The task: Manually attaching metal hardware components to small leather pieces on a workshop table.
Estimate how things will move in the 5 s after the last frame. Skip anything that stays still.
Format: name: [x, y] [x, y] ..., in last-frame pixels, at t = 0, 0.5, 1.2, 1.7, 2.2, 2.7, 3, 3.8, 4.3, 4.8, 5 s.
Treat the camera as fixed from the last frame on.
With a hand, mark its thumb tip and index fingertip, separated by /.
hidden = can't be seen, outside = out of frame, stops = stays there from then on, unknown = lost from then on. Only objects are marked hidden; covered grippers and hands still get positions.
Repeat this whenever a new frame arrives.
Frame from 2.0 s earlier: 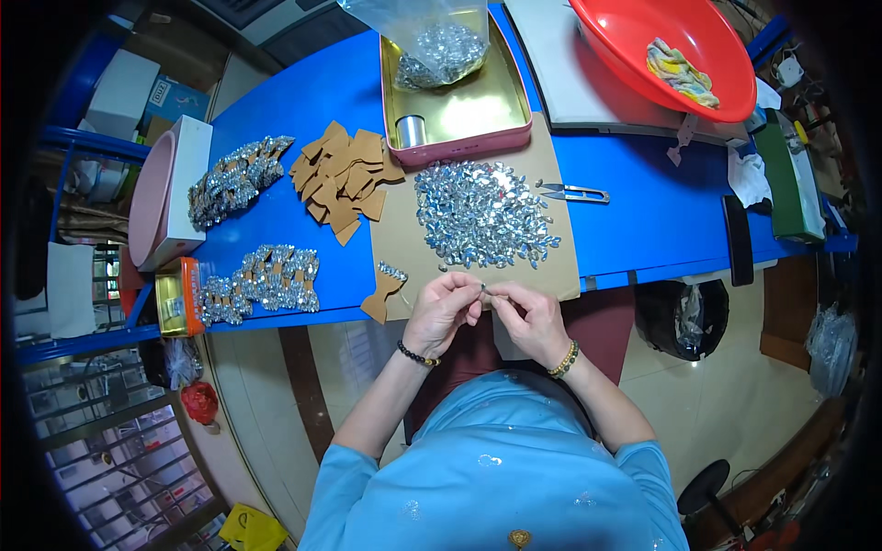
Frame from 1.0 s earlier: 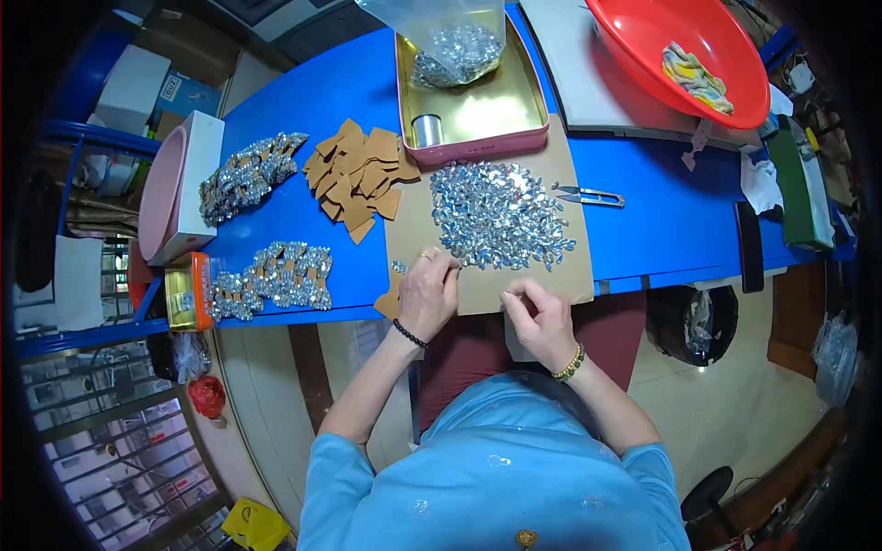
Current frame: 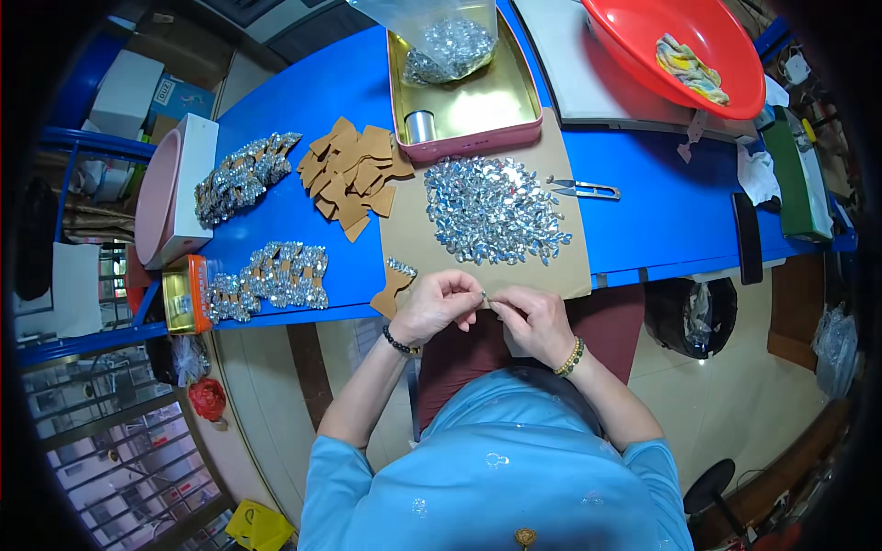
silver rhinestone: hidden hidden hidden hidden hidden hidden hidden [471, 266] [487, 278] stops
left hand: [480, 294]/[482, 296] [485, 298]/[485, 299] [461, 265]/[459, 260] [474, 274]/[476, 278] [477, 285]/[487, 280] [478, 287]/[487, 283] [491, 302]/[495, 299] [467, 259]/[464, 256] [475, 276]/[482, 281] stops
right hand: [498, 305]/[496, 301] [497, 303]/[498, 299] [513, 289]/[512, 296] [504, 293]/[502, 288] [504, 297]/[497, 289] [503, 298]/[498, 290] [498, 303]/[500, 302] [509, 291]/[506, 288] [502, 291]/[497, 284] stops

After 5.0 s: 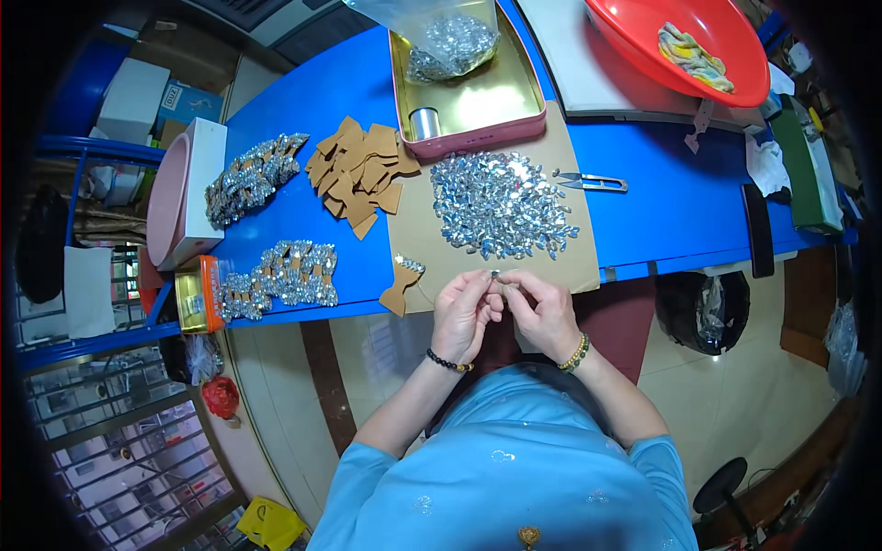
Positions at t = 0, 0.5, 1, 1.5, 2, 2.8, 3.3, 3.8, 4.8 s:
tan leather bow piece with rhinestones: [400, 287] [400, 287] [400, 287] [400, 287] [396, 308] [430, 334] [441, 331] [443, 333] [474, 376]
sewing needle with thread: [499, 278] [501, 281] hidden hidden hidden [460, 337] [472, 336] [472, 336] hidden
left hand: [480, 273]/[491, 275] [483, 276]/[492, 277] [483, 296]/[487, 297] [439, 323]/[444, 321] [419, 322]/[431, 326] [454, 346]/[457, 338] [461, 339]/[465, 330] [460, 342]/[463, 334] [474, 367]/[474, 352]
right hand: [510, 288]/[506, 279] [509, 290]/[506, 285] [498, 290]/[502, 290] [448, 292]/[452, 287] [424, 333]/[427, 328] [470, 341]/[470, 334] [488, 340]/[480, 330] [489, 342]/[481, 334] [481, 346]/[479, 341]

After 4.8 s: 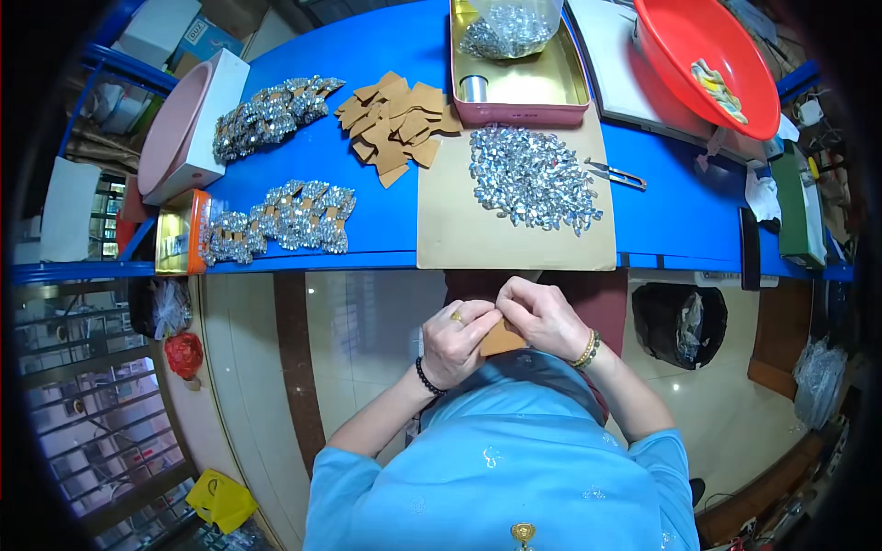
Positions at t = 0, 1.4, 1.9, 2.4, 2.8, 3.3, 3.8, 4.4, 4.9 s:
tan leather bow piece with rhinestones: [499, 336] [441, 313] [490, 342] [496, 329] [505, 327] [514, 310] [516, 359] [515, 368] [514, 370]
left hand: [492, 331]/[499, 313] [441, 324]/[440, 325] [487, 350]/[483, 357] [491, 336]/[491, 347] [507, 347]/[498, 349] [527, 328]/[526, 329] [504, 351]/[516, 338] [505, 359]/[517, 345] [507, 360]/[518, 347]
right hand: [503, 310]/[500, 306] [741, 377]/[736, 379] [623, 334]/[625, 321] [523, 345]/[532, 350] [539, 332]/[551, 339] [537, 335]/[539, 339] [548, 341]/[551, 334] [541, 359]/[545, 354] [544, 361]/[552, 358]

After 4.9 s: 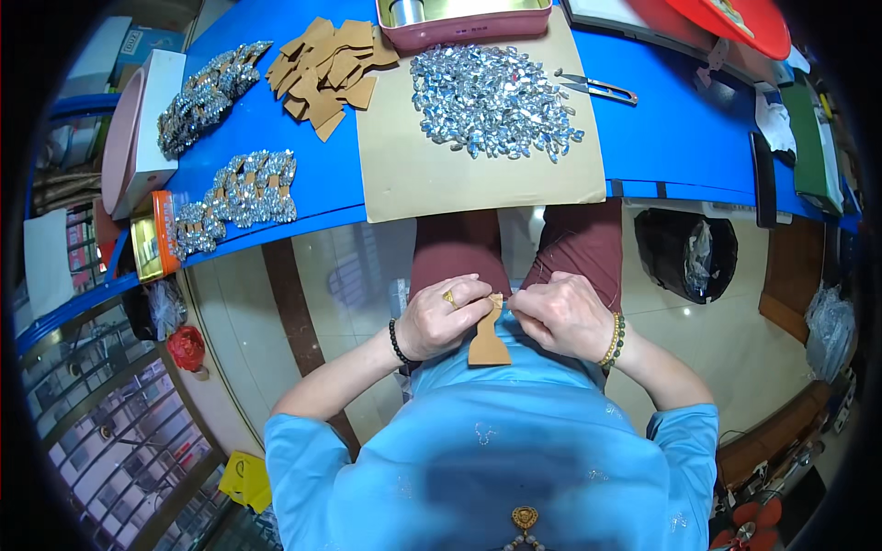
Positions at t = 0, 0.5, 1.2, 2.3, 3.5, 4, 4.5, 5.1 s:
tan leather bow piece with rhinestones: [487, 331] [493, 290] [487, 264] [387, 238] [469, 249] [475, 253] [473, 253] [496, 276]
sewing needle with thread: [504, 299] hidden hidden hidden [495, 267] [497, 268] stops
left hand: [483, 314]/[491, 301] [486, 313]/[497, 313] [497, 282]/[495, 282] [393, 250]/[399, 251] [483, 268]/[477, 262] [485, 273]/[478, 260] [485, 273]/[478, 260] [490, 288]/[489, 277]
right hand: [525, 315]/[533, 312] [522, 318]/[517, 314] [525, 281]/[522, 263] [720, 343]/[719, 352] [507, 275]/[511, 276] [511, 275]/[516, 277] [511, 276]/[516, 280] [523, 250]/[527, 256]

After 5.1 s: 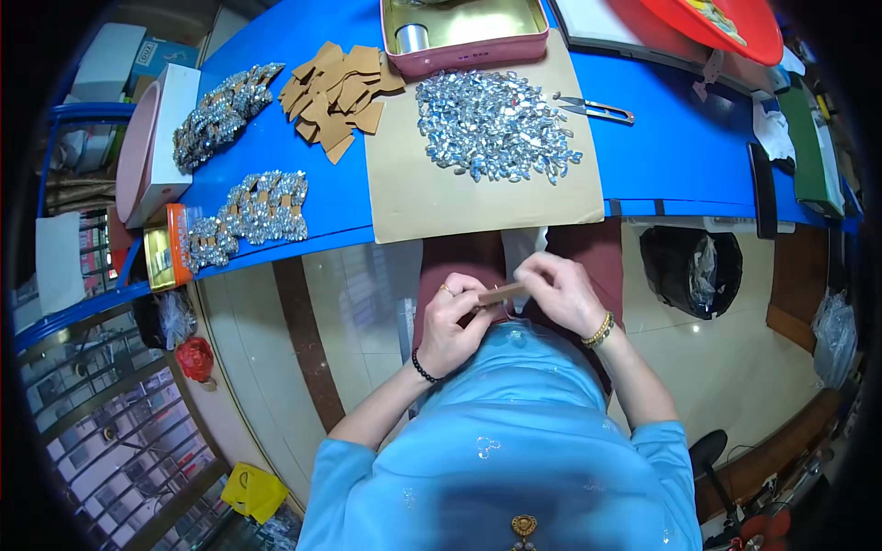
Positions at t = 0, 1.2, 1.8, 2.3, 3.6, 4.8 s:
tan leather bow piece with rhinestones: [498, 295] [496, 274] [517, 337] [515, 344] [522, 317] [516, 309]
sewing needle with thread: [500, 292] hidden [527, 310] [517, 323] hidden hidden
left hand: [492, 306]/[490, 295] [489, 290]/[500, 294] [494, 328]/[503, 316] [492, 332]/[494, 325] [504, 340]/[507, 325] [504, 329]/[507, 329]
right hand: [524, 269]/[528, 275] [603, 263]/[604, 265] [540, 315]/[547, 308] [535, 332]/[531, 325] [535, 335]/[528, 326] [526, 335]/[523, 330]

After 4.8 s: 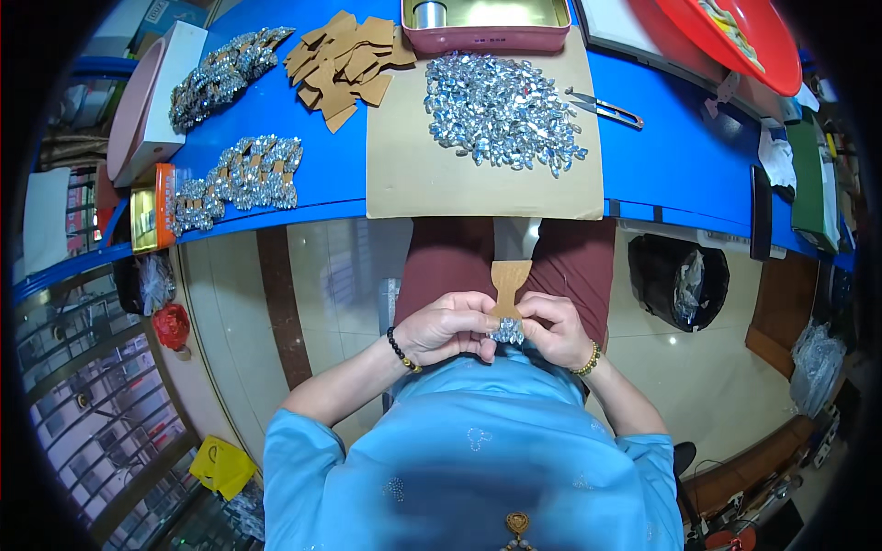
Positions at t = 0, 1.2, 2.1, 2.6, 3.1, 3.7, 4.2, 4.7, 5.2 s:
tan leather bow piece with rhinestones: [507, 299] [283, 205] [479, 243] [478, 241] [481, 246] [477, 246] [498, 275] [497, 299] [461, 252]
left hand: [493, 318]/[496, 319] [306, 225]/[299, 222] [476, 270]/[469, 262] [478, 270]/[471, 263] [475, 274]/[469, 265] [478, 276]/[472, 267] [472, 283]/[473, 272] [481, 296]/[482, 283] [440, 274]/[445, 261]
right hand: [514, 326]/[512, 321] [670, 287]/[665, 293] [501, 280]/[497, 269] [499, 279]/[499, 272] [500, 282]/[499, 274] [500, 284]/[500, 279] [532, 253]/[536, 247] [495, 285]/[495, 296] [619, 246]/[614, 252]

